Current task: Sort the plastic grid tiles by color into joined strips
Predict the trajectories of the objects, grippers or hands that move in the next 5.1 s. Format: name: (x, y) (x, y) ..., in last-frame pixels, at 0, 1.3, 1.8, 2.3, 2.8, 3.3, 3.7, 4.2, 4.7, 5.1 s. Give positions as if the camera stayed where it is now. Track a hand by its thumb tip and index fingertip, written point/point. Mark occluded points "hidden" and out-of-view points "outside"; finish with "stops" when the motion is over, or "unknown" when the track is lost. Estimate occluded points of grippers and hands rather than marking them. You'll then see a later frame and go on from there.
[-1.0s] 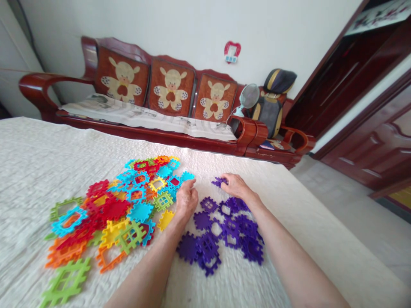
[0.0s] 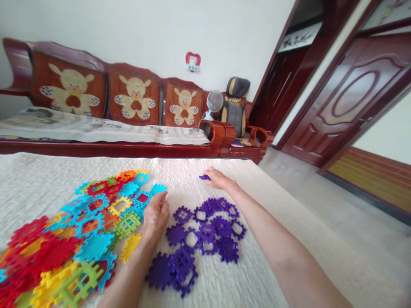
purple triangular tile: (205, 177) (221, 180) (225, 181) (225, 181) (225, 181) (225, 181) (222, 180) (217, 178) (207, 178) (206, 178)
pile of purple grid tiles: (198, 240) (198, 240) (198, 240) (198, 240) (202, 237) (196, 241) (191, 245) stops
solid yellow square tile: (130, 247) (130, 247) (130, 247) (115, 262) (110, 257) stops
left hand: (164, 202)/(166, 193) (164, 202)/(167, 193) (170, 199)/(174, 191) (149, 204)/(158, 198) (170, 234)/(171, 219) (174, 224)/(175, 213) (167, 221)/(171, 214) (167, 223)/(172, 215) stops
right hand: (207, 182)/(203, 181) (226, 184)/(217, 178) (238, 208)/(233, 199) (239, 211)/(233, 206) (229, 214)/(230, 204) (212, 209)/(213, 199) (225, 192)/(221, 179) (218, 182)/(215, 179) (209, 182)/(203, 177) (211, 181)/(203, 176)

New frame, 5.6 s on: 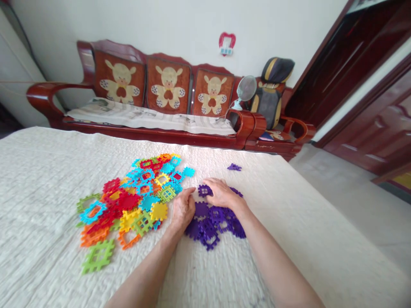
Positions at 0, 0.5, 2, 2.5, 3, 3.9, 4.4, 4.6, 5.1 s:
purple four-pane window tile: (205, 191) (205, 192) (204, 189) (200, 188) (249, 170) (241, 177) (239, 170) stops
right hand: (209, 195)/(201, 182) (207, 197)/(199, 185) (201, 196)/(201, 181) (199, 194)/(197, 183) (246, 174)/(248, 164) (239, 181)/(240, 171) (238, 174)/(238, 165) stops

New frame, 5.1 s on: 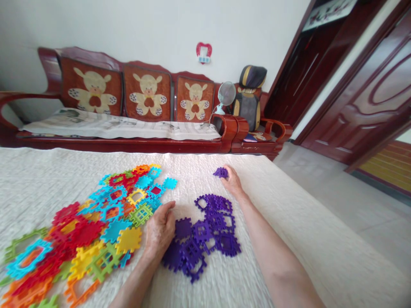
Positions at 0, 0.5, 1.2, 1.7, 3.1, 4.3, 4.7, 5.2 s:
purple open frame tile: (202, 203) (202, 203) (200, 203) (203, 185) (221, 174) stops
purple open frame tile: hidden hidden hidden hidden (227, 204) (230, 194) (228, 190) (227, 183)
right hand: (223, 178)/(222, 167) (223, 178)/(221, 167) (203, 214)/(195, 201) (207, 190)/(203, 180) (225, 181)/(220, 167) (227, 203)/(221, 188) (230, 197)/(229, 189) (229, 189)/(224, 178)

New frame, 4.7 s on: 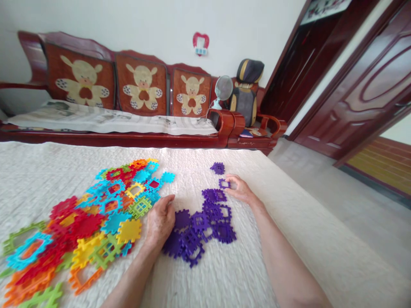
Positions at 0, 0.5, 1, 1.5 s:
purple open frame tile: (225, 183) (224, 176) (221, 171) (220, 170)
right hand: (227, 189)/(226, 182) (225, 182)/(221, 172) (224, 176)/(219, 165) (224, 176)/(220, 164)

